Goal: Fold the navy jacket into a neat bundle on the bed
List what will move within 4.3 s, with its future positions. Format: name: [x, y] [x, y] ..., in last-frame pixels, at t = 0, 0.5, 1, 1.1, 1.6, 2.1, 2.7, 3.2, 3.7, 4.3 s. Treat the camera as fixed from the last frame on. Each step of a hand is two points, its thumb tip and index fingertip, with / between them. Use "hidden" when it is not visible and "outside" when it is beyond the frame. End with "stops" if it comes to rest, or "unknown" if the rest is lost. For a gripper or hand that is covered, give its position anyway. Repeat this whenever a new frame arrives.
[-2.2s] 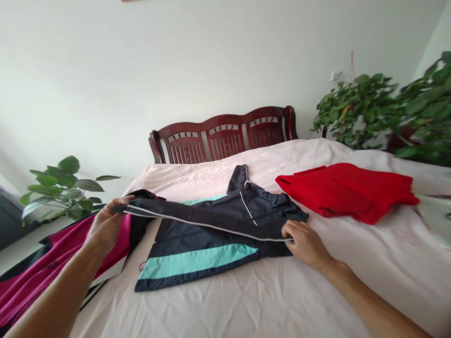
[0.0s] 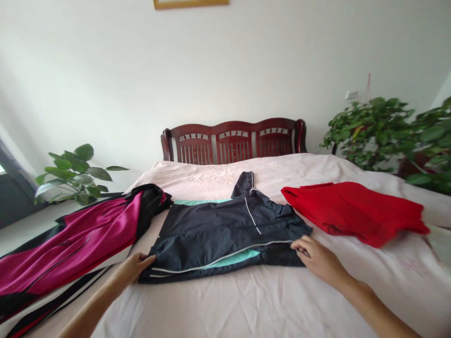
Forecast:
navy jacket with teal panels: [224, 232] [221, 237] [221, 259] [221, 259] [221, 255] [216, 252] [227, 254] [235, 256] [238, 248] [231, 249]
left hand: [158, 256]/[150, 264] [147, 260]/[146, 263] [147, 258]/[152, 250] [164, 263]/[169, 250] [176, 278]/[181, 256] [191, 294]/[203, 268] unknown
right hand: [302, 253]/[292, 248] [309, 260]/[292, 254] [297, 260]/[283, 250] [264, 258]/[253, 242] [269, 269]/[259, 253] [310, 232]/[314, 225] unknown

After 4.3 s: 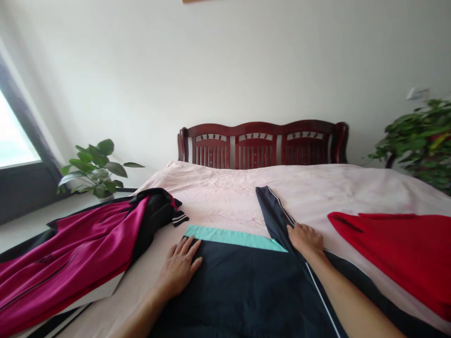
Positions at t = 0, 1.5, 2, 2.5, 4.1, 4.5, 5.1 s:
navy jacket with teal panels: [254, 296] [256, 308] [259, 325] [261, 330] [265, 331] outside outside
left hand: [201, 258]/[200, 241] [187, 249]/[190, 254] [196, 249]/[204, 254] [218, 289]/[231, 269] unknown

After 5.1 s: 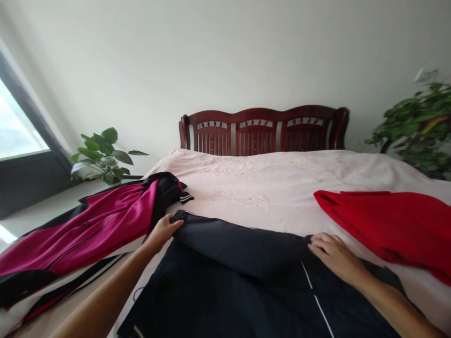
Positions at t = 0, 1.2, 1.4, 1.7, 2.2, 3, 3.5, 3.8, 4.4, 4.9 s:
navy jacket with teal panels: [254, 286] [252, 290] [248, 288] [237, 274] [242, 278] [238, 275] [232, 269] [232, 266] [235, 267] [239, 266]
right hand: [308, 243]/[307, 247] [342, 244]/[347, 238] [325, 244]/[335, 247] [302, 214]/[307, 216] [260, 252]/[265, 260] [247, 268]/[248, 265] [291, 219]/[285, 211] [282, 216]/[285, 221] [285, 218]/[287, 225] [247, 222]/[250, 209]

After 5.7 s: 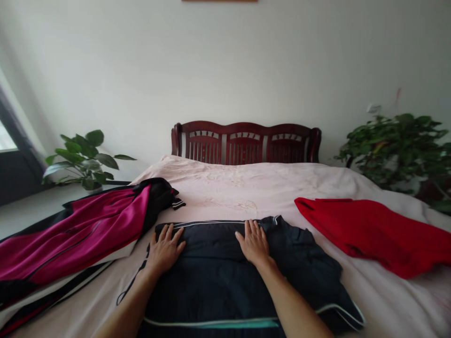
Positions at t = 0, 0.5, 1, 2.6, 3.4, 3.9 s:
right hand: [236, 232]/[247, 221] [246, 229]/[256, 222] [274, 229]/[260, 219] [273, 223]/[275, 228] [223, 247]/[225, 232] [251, 261]/[227, 248]

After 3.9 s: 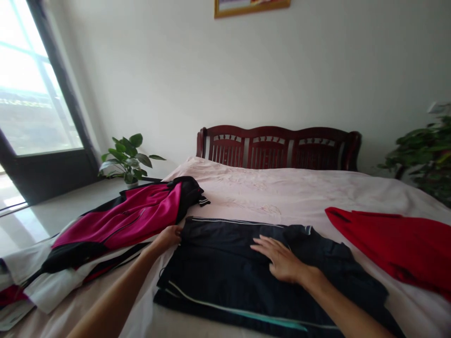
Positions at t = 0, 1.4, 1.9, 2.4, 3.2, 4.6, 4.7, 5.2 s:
navy jacket with teal panels: [261, 274] [260, 275] [259, 274] [252, 275] [261, 277] [298, 286] stops
left hand: [180, 241]/[184, 232] [190, 239]/[195, 237] [191, 229]/[189, 228] unknown
right hand: [276, 264]/[251, 248] [279, 260]/[259, 249] [254, 256]/[250, 240] [284, 232]/[286, 221] [258, 238]/[258, 222] [275, 227]/[261, 232] [273, 236]/[267, 236] [284, 244]/[284, 226]

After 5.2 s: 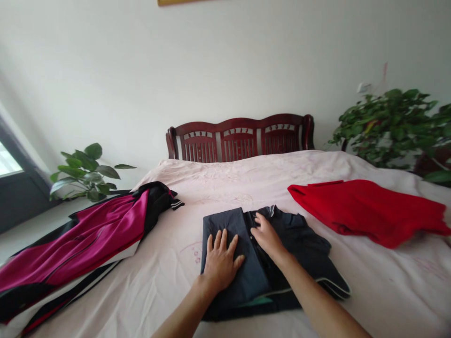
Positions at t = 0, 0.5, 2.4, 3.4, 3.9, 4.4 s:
navy jacket with teal panels: [264, 261] [264, 262] [236, 251] [237, 259] [221, 253] [216, 253]
left hand: [242, 254]/[237, 234] [219, 247]/[215, 230] [258, 279]/[255, 248] [265, 309]/[271, 275] [208, 289]/[238, 270] [204, 289]/[230, 271]
right hand: [251, 227]/[251, 211] [233, 236]/[237, 221] [255, 215]/[249, 213] [222, 223]/[220, 212] unknown

